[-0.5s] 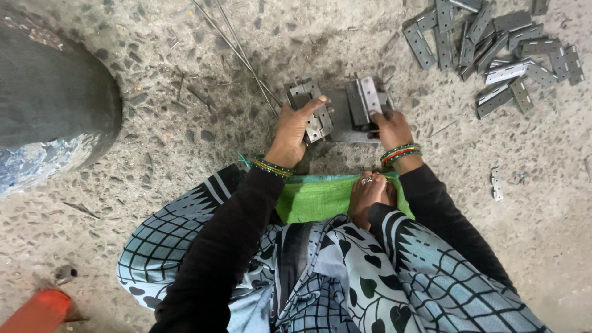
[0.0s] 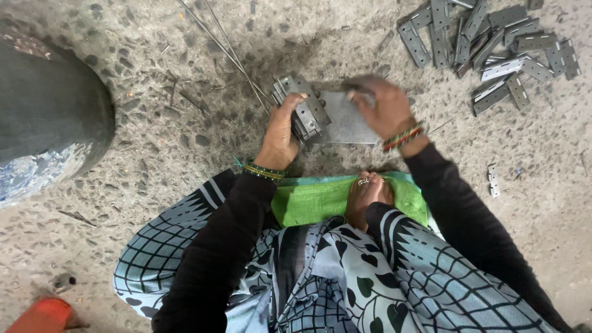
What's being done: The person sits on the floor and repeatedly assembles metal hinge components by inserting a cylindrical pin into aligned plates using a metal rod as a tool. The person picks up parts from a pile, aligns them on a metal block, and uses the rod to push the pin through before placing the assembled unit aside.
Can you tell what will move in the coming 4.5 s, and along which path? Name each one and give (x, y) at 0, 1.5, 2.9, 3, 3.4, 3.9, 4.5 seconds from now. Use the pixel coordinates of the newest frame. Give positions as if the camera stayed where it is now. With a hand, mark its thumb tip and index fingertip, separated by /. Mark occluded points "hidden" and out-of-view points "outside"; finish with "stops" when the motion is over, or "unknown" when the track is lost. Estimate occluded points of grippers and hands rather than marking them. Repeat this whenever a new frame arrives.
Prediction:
steel hinge with pin: hidden (351, 103) (433, 56) (351, 107) (354, 117) (346, 108) (327, 131)
left hand: (300, 97)/(305, 99) (321, 106)/(296, 100) (309, 103)/(308, 99) (310, 103)/(306, 97) (310, 109)/(307, 102) (319, 108)/(305, 111) (322, 114)/(318, 107)
right hand: (351, 95)/(347, 87) (364, 114)/(364, 108) (425, 56)/(449, 26) (351, 117)/(360, 87) (354, 136)/(362, 111) (357, 114)/(360, 106) (335, 136)/(336, 119)

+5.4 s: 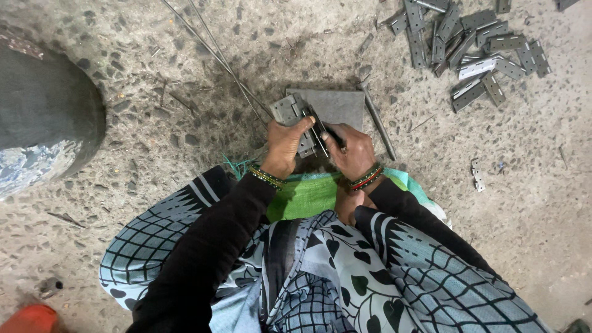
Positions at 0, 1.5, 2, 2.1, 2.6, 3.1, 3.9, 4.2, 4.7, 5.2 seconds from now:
stack of metal hinges: (295, 122) (273, 111) (272, 109) (272, 109) (274, 109) (285, 114) (311, 120) (333, 108) (337, 113) (340, 110)
steel hinge with pin: (317, 131) (340, 112) (340, 112) (340, 112) (340, 112) (339, 114) hidden hidden hidden hidden
thick metal rod: (378, 123) (374, 122) (462, 80) (511, 136) (370, 105) (377, 93) (377, 93) (383, 119) (429, 78) (392, 79)
left hand: (312, 121)/(307, 115) (285, 100)/(272, 101) (285, 102)/(274, 98) (283, 101)/(273, 98) (290, 103)/(277, 99) (301, 108)/(283, 104) (320, 123)/(317, 111) (348, 131)/(339, 102) (344, 127)/(343, 100) (343, 125)/(341, 95)
right hand: (324, 136)/(325, 124) (391, 122)/(400, 135) (454, 116)/(434, 113) (469, 131)/(452, 114) (387, 129)/(389, 134) (345, 117)/(372, 110) (331, 106)/(334, 82) (380, 127)/(396, 113) (430, 108)/(415, 117) (400, 127)/(386, 129)

